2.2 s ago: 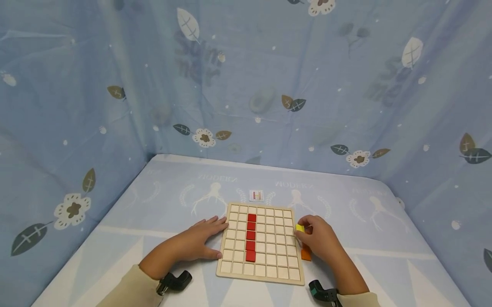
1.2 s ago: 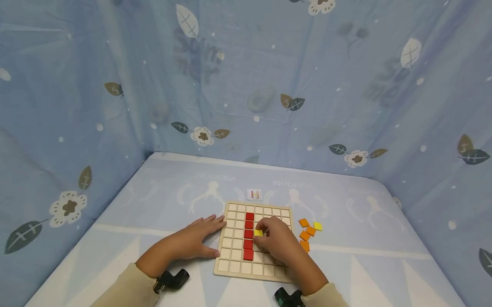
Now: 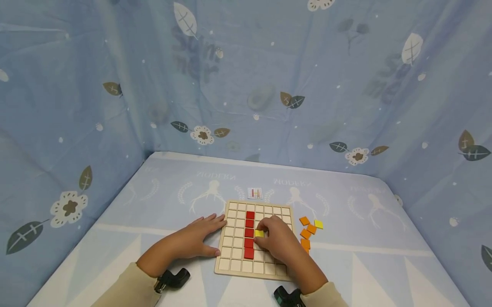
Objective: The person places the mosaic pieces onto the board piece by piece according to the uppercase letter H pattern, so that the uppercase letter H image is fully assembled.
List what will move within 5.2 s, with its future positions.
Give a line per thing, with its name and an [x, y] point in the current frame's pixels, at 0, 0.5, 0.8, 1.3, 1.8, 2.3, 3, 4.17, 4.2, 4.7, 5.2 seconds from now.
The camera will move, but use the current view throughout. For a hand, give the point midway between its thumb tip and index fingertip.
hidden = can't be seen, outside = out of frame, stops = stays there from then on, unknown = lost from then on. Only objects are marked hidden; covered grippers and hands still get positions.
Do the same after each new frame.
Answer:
yellow square mosaic tile: [319, 224] [319, 224] [319, 224] [319, 224] [319, 224] [318, 223] [318, 221] [296, 222] [294, 223] [272, 233] [269, 234]
right hand: [252, 237] [253, 237] [255, 234] [285, 221] [310, 222] [313, 225] [316, 224] [296, 220] [294, 220] [271, 231] [270, 233]

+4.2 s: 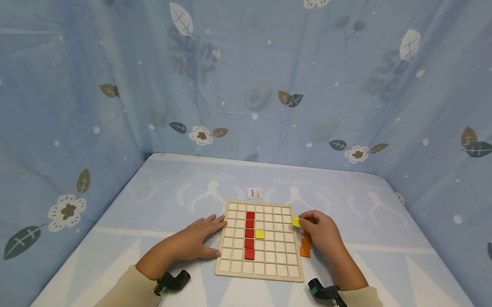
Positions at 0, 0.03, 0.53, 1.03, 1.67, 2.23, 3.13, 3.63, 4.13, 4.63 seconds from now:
yellow square mosaic tile: [296, 222] [294, 223] [272, 233] stops
orange square mosaic tile: [305, 220] [305, 220] [305, 220] [305, 220] [305, 220] [305, 219] [305, 219] [304, 220] [304, 220] [292, 215]
right hand: [296, 220] [295, 220] [271, 231] [269, 233] [269, 232] [297, 219] [303, 222] [304, 223] [302, 223] [289, 216]

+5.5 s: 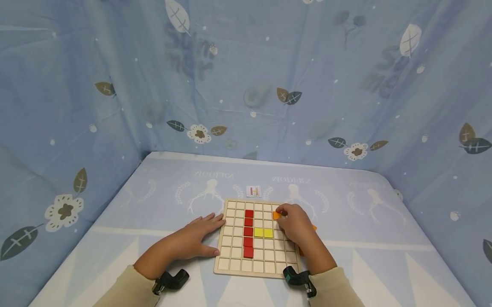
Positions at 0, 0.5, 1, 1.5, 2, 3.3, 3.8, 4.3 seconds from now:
orange square mosaic tile: [315, 228] [315, 228] [314, 228] [312, 229] [311, 229] [312, 226] [288, 221] [276, 222]
right hand: [274, 215] [275, 216] [285, 216] [304, 227] [308, 231] [307, 229] [284, 222] [273, 224]

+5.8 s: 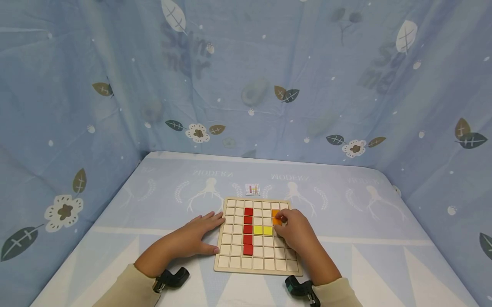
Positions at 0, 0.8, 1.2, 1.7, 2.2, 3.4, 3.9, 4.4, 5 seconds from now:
orange square mosaic tile: [302, 229] [302, 229] [303, 230] [302, 229] [304, 229] [305, 231] [292, 225] [279, 230] [277, 231]
right hand: [273, 223] [298, 233] [300, 235] [298, 230] [300, 231] [306, 228] [293, 222] [278, 226] [277, 230]

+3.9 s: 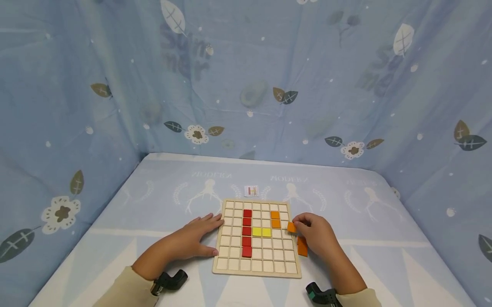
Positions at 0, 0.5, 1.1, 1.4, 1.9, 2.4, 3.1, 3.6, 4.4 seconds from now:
orange square mosaic tile: [291, 227] [278, 232] stops
right hand: [292, 224] [277, 227] [275, 232] [276, 230] [291, 228] [301, 240] [299, 242] [299, 245] [301, 240]

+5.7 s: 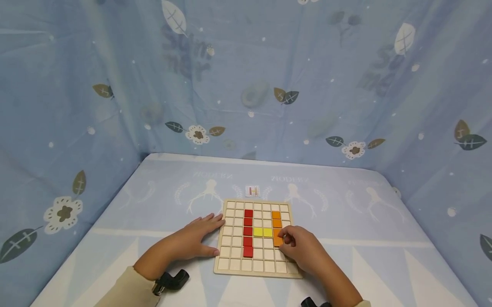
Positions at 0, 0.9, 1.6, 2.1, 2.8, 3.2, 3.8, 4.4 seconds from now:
orange square mosaic tile: [305, 254] [305, 254] [305, 254] [304, 255] [304, 254] [304, 254] [289, 246] [280, 250]
right hand: [277, 245] [277, 245] [299, 254] [302, 259] [302, 258] [302, 258] [286, 250] [277, 253]

